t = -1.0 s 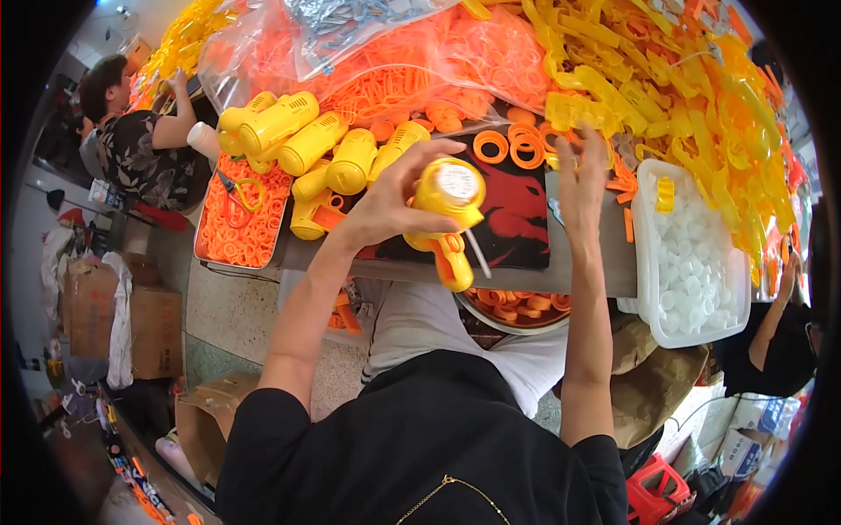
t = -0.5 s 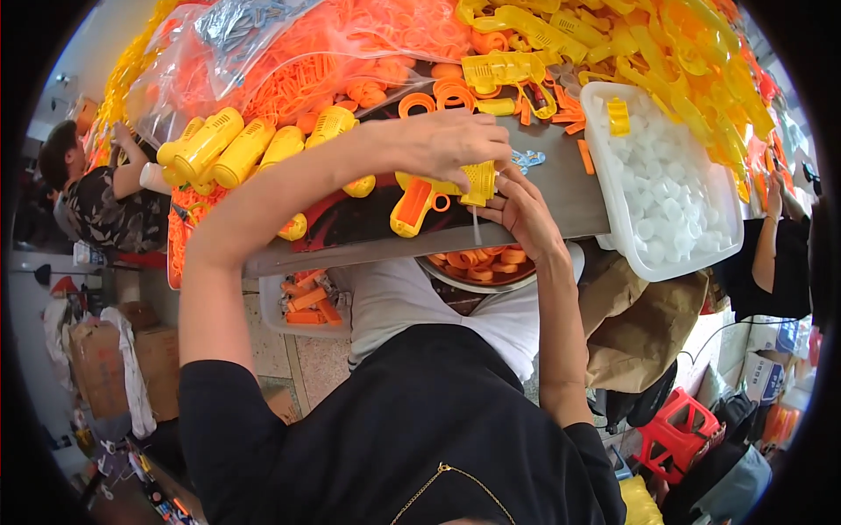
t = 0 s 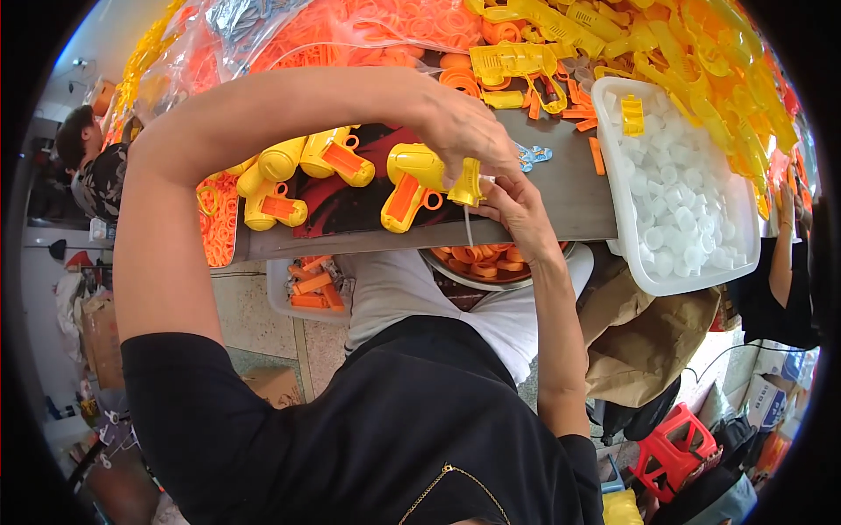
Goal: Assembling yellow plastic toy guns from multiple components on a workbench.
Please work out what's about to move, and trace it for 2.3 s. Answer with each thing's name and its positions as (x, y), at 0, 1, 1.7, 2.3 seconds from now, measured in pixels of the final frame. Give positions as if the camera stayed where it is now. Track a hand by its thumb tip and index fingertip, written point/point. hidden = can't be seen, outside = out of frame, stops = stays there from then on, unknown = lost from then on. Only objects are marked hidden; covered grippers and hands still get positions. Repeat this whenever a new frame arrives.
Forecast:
yellow toy gun body with orange grip and white mechanism: (431, 182) (434, 167) (431, 129) (419, 103)
yellow toy gun shell half: (430, 165) (408, 43) (420, 70) (420, 70)
left hand: (447, 184)/(508, 181) (394, 70)/(378, 62) (410, 141)/(413, 108) (373, 117)/(391, 95)
right hand: (484, 176)/(475, 164) (475, 159)/(480, 136) (477, 113)/(465, 104) (452, 86)/(429, 96)

